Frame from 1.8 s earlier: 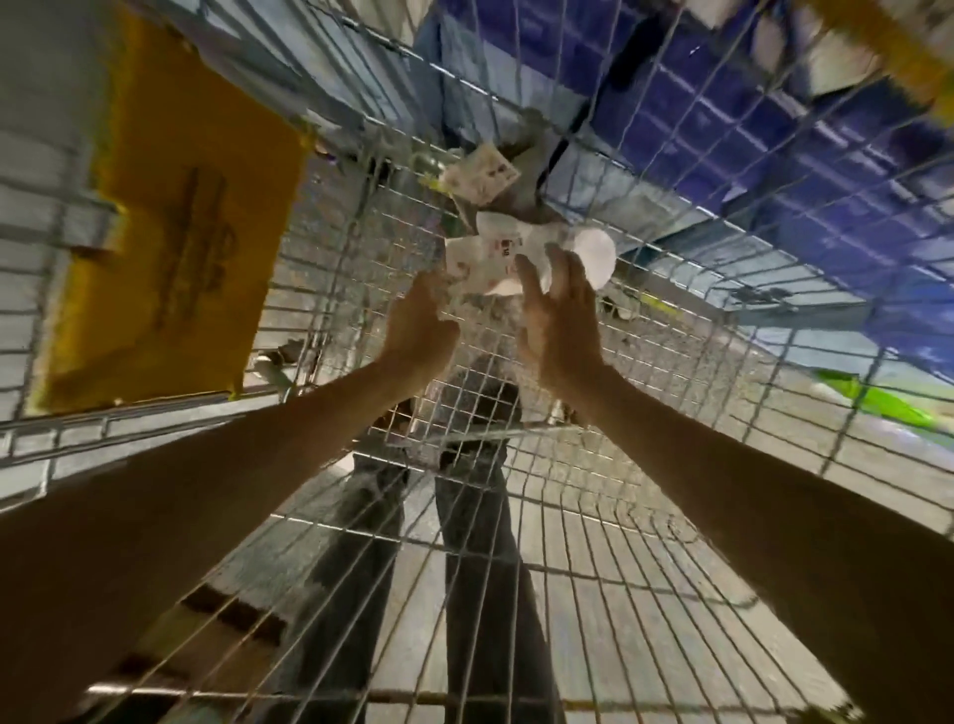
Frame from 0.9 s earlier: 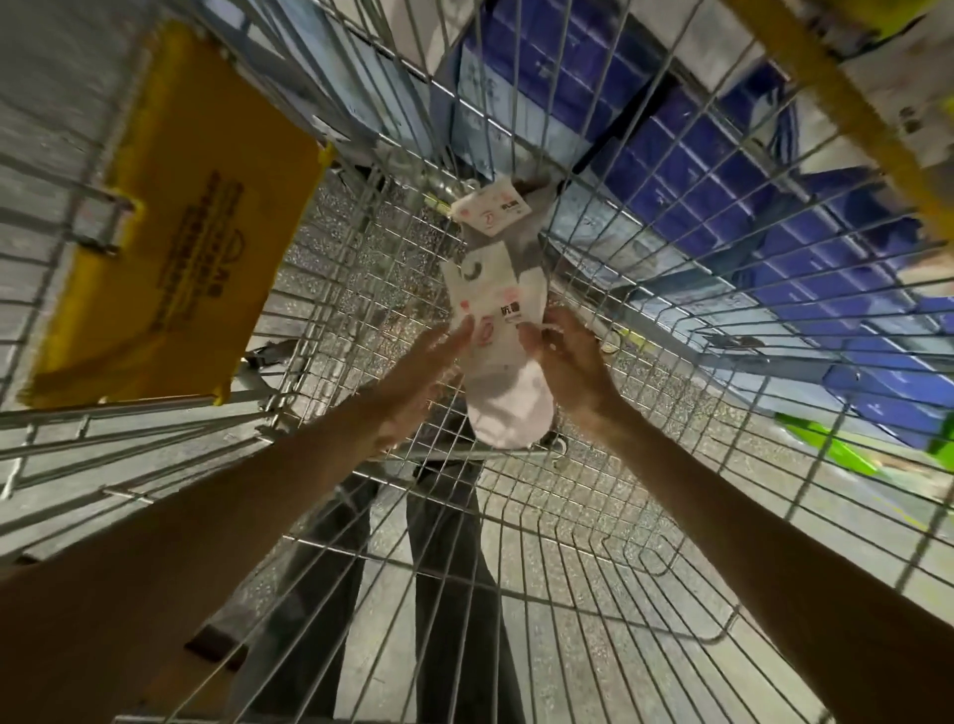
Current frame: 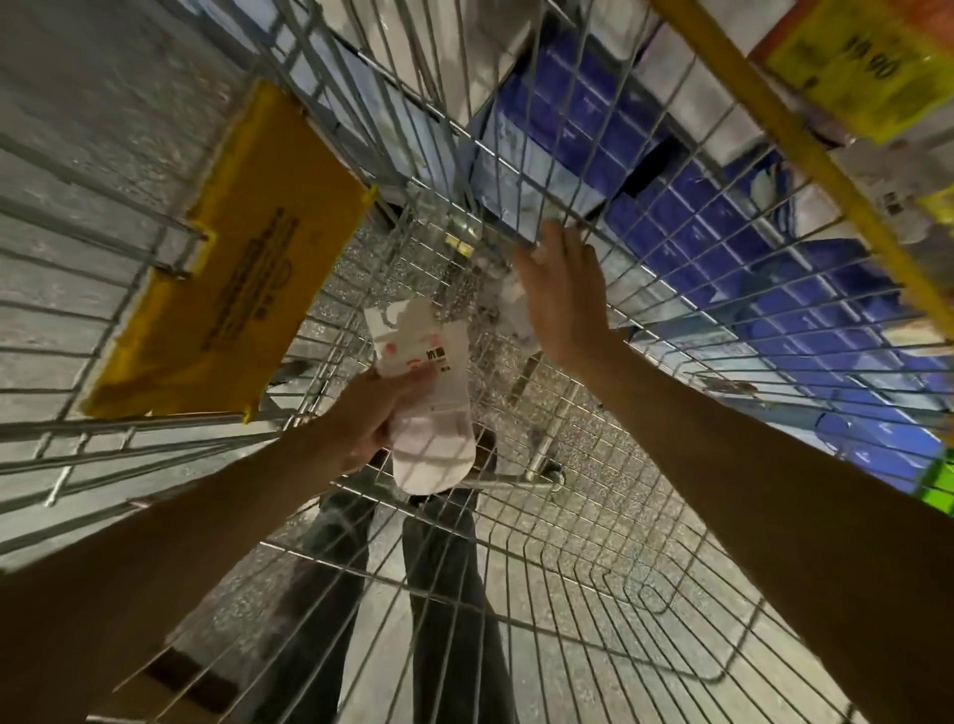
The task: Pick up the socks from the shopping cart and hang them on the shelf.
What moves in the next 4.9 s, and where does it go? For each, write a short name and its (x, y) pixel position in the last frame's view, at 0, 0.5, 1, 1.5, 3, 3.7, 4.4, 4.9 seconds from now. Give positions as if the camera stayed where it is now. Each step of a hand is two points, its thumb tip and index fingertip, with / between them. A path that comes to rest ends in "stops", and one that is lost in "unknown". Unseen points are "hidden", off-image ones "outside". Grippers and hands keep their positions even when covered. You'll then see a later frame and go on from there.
white socks with card label: (428, 403) (404, 416) (385, 334) hidden hidden hidden hidden hidden
gray socks with card label: (511, 306) (478, 358) (509, 364) hidden hidden hidden hidden hidden
left hand: (441, 374)/(439, 373) (424, 383)/(419, 389) (404, 324)/(387, 282) unknown
right hand: (530, 295)/(518, 232) (497, 341)/(483, 309) (595, 382)/(589, 361) unknown

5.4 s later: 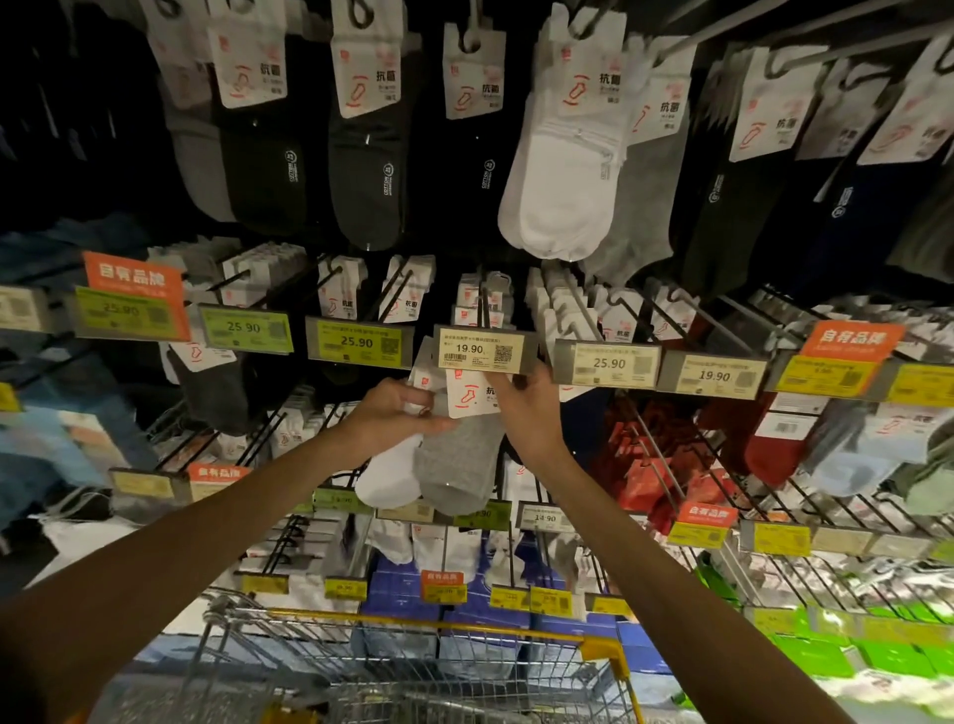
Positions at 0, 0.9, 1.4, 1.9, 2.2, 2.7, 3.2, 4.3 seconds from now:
white socks with card label: (394, 460) (397, 451) (399, 446) (412, 466) (409, 503) (440, 575) (540, 370) (599, 155)
gray socks with card label: (462, 443) hidden hidden hidden hidden (480, 381) stops

